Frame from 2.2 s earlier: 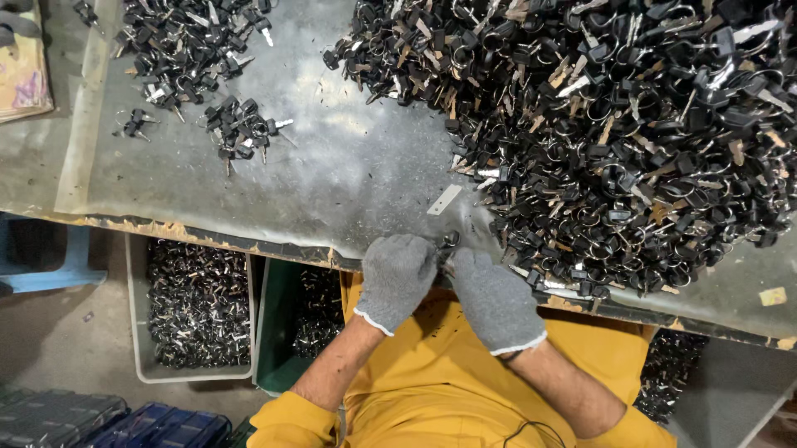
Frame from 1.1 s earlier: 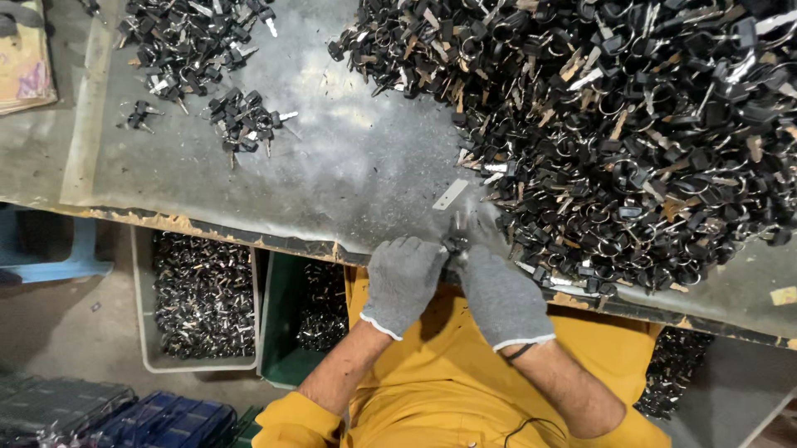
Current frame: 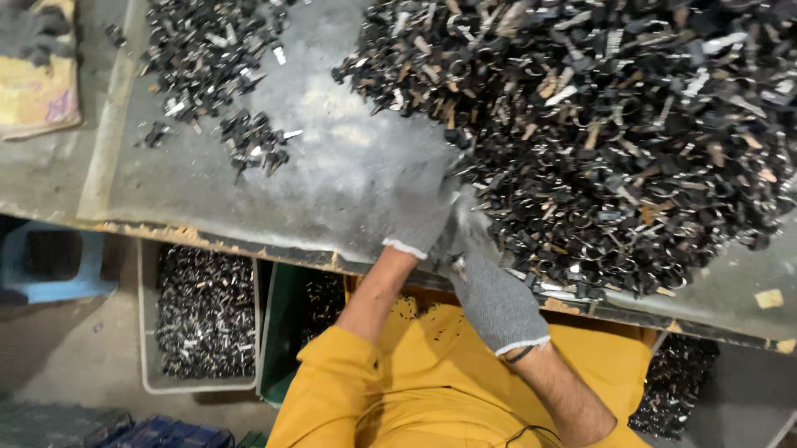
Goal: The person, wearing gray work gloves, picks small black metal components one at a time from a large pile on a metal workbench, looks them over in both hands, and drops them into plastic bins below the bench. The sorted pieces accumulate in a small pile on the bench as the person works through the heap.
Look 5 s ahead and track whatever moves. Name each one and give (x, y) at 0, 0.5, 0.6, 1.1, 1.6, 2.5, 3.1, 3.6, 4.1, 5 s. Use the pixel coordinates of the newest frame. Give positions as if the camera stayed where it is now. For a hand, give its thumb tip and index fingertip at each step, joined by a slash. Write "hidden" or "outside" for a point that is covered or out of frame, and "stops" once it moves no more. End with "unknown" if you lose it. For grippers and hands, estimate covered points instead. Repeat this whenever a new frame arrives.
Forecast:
black-headed keys on a ring: hidden (459, 243) (451, 239) (451, 245) (436, 237) (444, 237) (444, 237) (445, 236) (448, 250) (433, 236)
small metal trimming blade: (458, 263) (468, 259) (466, 258) (457, 257) (458, 265) (458, 263) (451, 249) (443, 254) (448, 256) (459, 261)
left hand: (455, 177)/(453, 156) (446, 254)/(449, 235) (440, 257)/(443, 233) (439, 252)/(444, 235) (436, 252)/(432, 234) (433, 250)/(426, 210) (433, 251)/(440, 239) (426, 256)/(440, 240) (429, 254)/(428, 248) (424, 253)/(424, 240)
right hand: (456, 278)/(473, 227) (469, 281)/(483, 234) (458, 271)/(481, 220) (459, 271)/(472, 224) (456, 281)/(468, 252) (458, 270)/(468, 237) (457, 259)/(467, 252) (439, 261)/(449, 250) (462, 275)/(476, 264) (451, 257)/(467, 205)

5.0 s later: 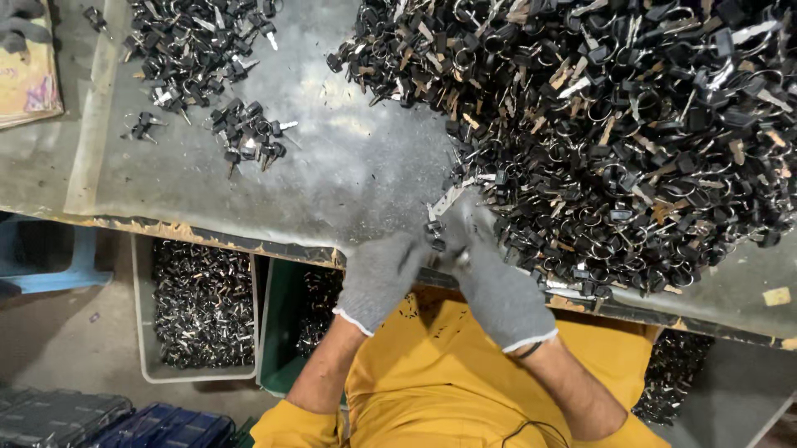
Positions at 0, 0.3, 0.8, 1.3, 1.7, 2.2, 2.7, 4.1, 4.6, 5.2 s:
black-headed keys on a ring: (435, 231) (442, 244) (448, 238) (450, 236) (450, 233) (445, 234) (452, 247) (277, 159) stops
black-headed keys on a ring: hidden hidden hidden hidden hidden hidden hidden (481, 232) (460, 217) (457, 227)
small metal trimming blade: (462, 258) (459, 253) (455, 246) (459, 256) (458, 241) (460, 235) (452, 258) hidden hidden (453, 247)
left hand: (426, 250)/(425, 236) (439, 237)/(449, 218) (435, 249)/(436, 237) (438, 252)/(440, 243) (439, 250)/(440, 241) (434, 254)/(439, 232) (438, 261)/(434, 260) (478, 246)/(477, 232) (461, 242)/(463, 226) (434, 249)/(437, 235)
right hand: (453, 254)/(470, 200) (458, 266)/(467, 261) (449, 266)/(467, 252) (464, 266)/(478, 254) (453, 256)/(470, 248) (453, 254)/(470, 236) (460, 265)/(475, 265) (469, 282)/(475, 270) (469, 273)/(470, 254) (452, 252)/(468, 246)

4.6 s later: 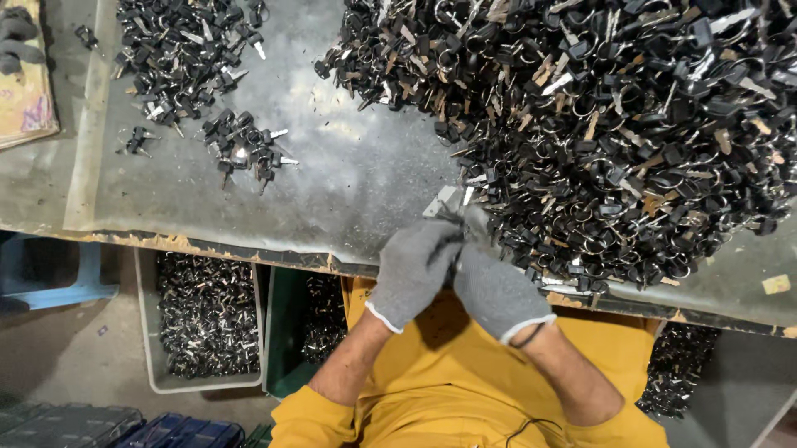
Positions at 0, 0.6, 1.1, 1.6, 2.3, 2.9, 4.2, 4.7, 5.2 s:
black-headed keys on a ring: (453, 218) (452, 227) (450, 232) (443, 230) (439, 225) (443, 236) (440, 239) (440, 236) (450, 245)
small metal trimming blade: hidden (449, 247) (461, 241) (456, 245) (453, 238) (444, 258) (445, 252) (443, 258) (447, 265)
left hand: (455, 243)/(456, 227) (429, 251)/(432, 236) (424, 252)/(431, 236) (429, 249)/(433, 240) (425, 253)/(429, 234) (429, 264)/(427, 265) (427, 257)/(430, 252) (425, 260)/(425, 240) (431, 271)/(424, 272)
right hand: (466, 273)/(466, 254) (448, 253)/(464, 246) (468, 259)/(482, 242) (453, 251)/(468, 226) (450, 257)/(471, 220) (441, 274)/(455, 262) (453, 262)/(467, 261) (436, 275)/(447, 263) (454, 276)/(467, 272)

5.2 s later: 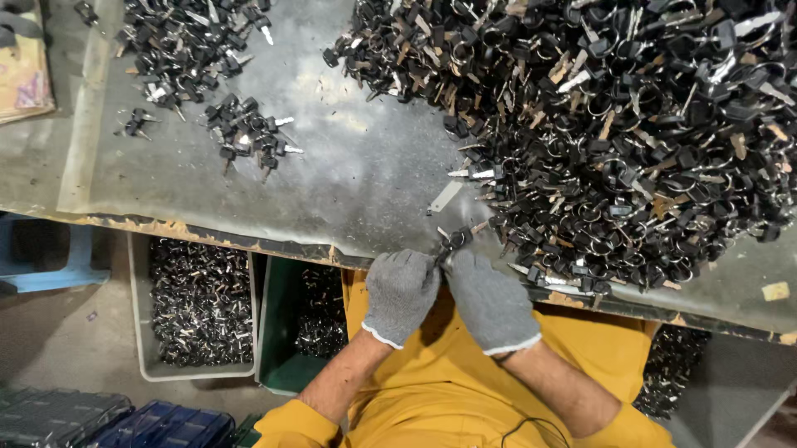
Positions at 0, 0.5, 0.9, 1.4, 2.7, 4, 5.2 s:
black-headed keys on a ring: (453, 241) (451, 244) (443, 233) (449, 226) (440, 224) (440, 220) (444, 227)
small metal trimming blade: (448, 261) (449, 278) (470, 260) (461, 236) (446, 234) (453, 231) (453, 243)
left hand: (432, 266)/(426, 267) (433, 241)/(448, 214) (430, 247)/(424, 227) (431, 248)/(431, 229) (421, 240)/(428, 225) (423, 243)/(428, 224) (434, 261)/(423, 261)
right hand: (455, 272)/(469, 269) (452, 302)/(467, 287) (462, 270)/(478, 250) (456, 257)/(482, 232) (444, 255)/(455, 240) (451, 256)/(445, 242) (448, 254)/(468, 205)

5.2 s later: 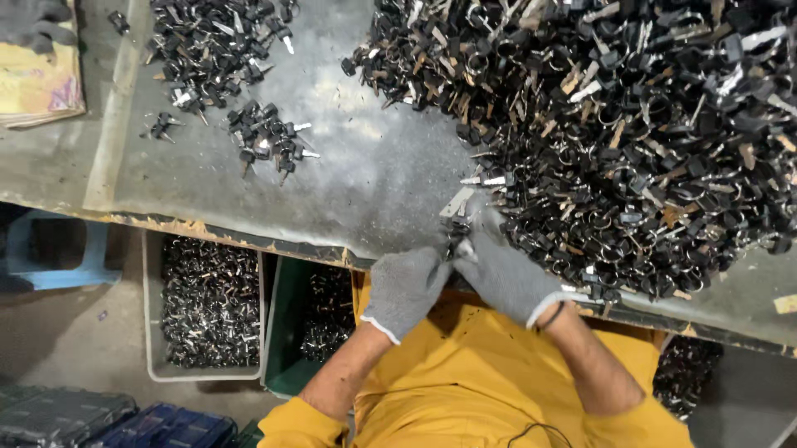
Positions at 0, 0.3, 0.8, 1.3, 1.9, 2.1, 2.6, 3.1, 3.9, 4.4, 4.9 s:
black-headed keys on a ring: (455, 233) (461, 232) (453, 233) (418, 197) hidden hidden hidden hidden hidden hidden hidden
black-headed keys on a ring: hidden hidden hidden hidden (475, 240) (452, 232) (458, 231) (456, 236) (450, 236) (457, 233) (458, 234)
small metal trimming blade: (463, 249) (441, 275) (463, 253) (460, 251) (472, 254) (471, 257) (464, 243) (467, 243) (471, 243) (478, 249) (472, 244)
left hand: (444, 266)/(433, 266) (455, 233)/(454, 203) (441, 258)/(445, 244) (401, 221)/(402, 215) (452, 245)/(464, 225) (434, 244)/(436, 222) (438, 247)/(445, 235) (443, 246)/(442, 243) (449, 261)/(435, 266) (451, 246)/(448, 228) (442, 246)/(448, 234)
right hand: (458, 260)/(479, 212) (442, 292)/(457, 277) (466, 267)/(484, 261) (458, 270)/(477, 258) (487, 273)/(499, 227) (468, 267)/(488, 224) (461, 263)/(473, 233) (466, 256)/(480, 225) (473, 257)/(489, 233) (474, 266)/(491, 243) (472, 264)/(474, 253)

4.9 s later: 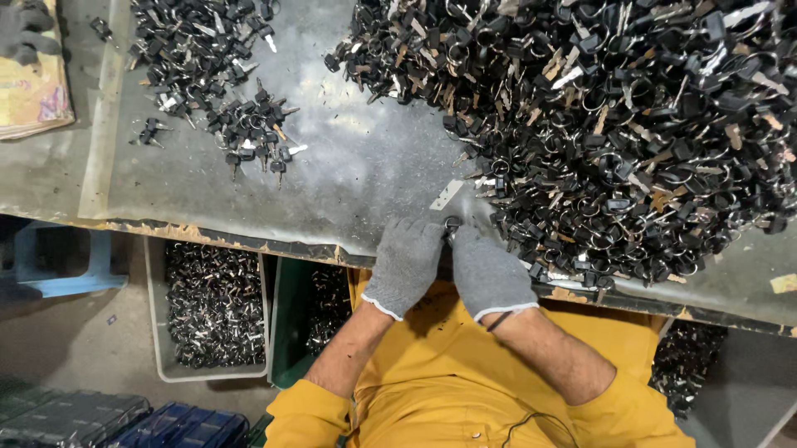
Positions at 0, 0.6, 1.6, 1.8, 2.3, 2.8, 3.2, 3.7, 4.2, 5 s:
black-headed keys on a ring: (451, 227) (449, 225) (455, 238) (454, 242) (453, 246) (404, 210) hidden hidden hidden hidden
black-headed keys on a ring: hidden hidden hidden hidden hidden hidden (458, 168) (450, 225) (452, 229) (453, 218)
small metal trimming blade: (465, 236) (457, 230) (459, 249) (461, 252) (467, 257) (459, 239) (465, 244) (462, 239) (459, 244) (460, 231)
left hand: (435, 239)/(440, 227) (439, 239)/(442, 230) (441, 248)/(436, 246) (439, 250)/(436, 245) (440, 253)/(437, 245) (400, 219)/(395, 216) (465, 170)/(462, 157) (437, 242)/(440, 232) (436, 243)/(443, 233) (438, 241)/(442, 224)
right hand: (467, 256)/(468, 245) (456, 243)/(468, 203) (467, 257)/(480, 245) (463, 259)/(477, 255) (467, 263)/(481, 214) (457, 252)/(474, 208) (463, 263)/(476, 208) (457, 258)/(470, 214) (463, 251)/(477, 247) (460, 247)/(475, 237)

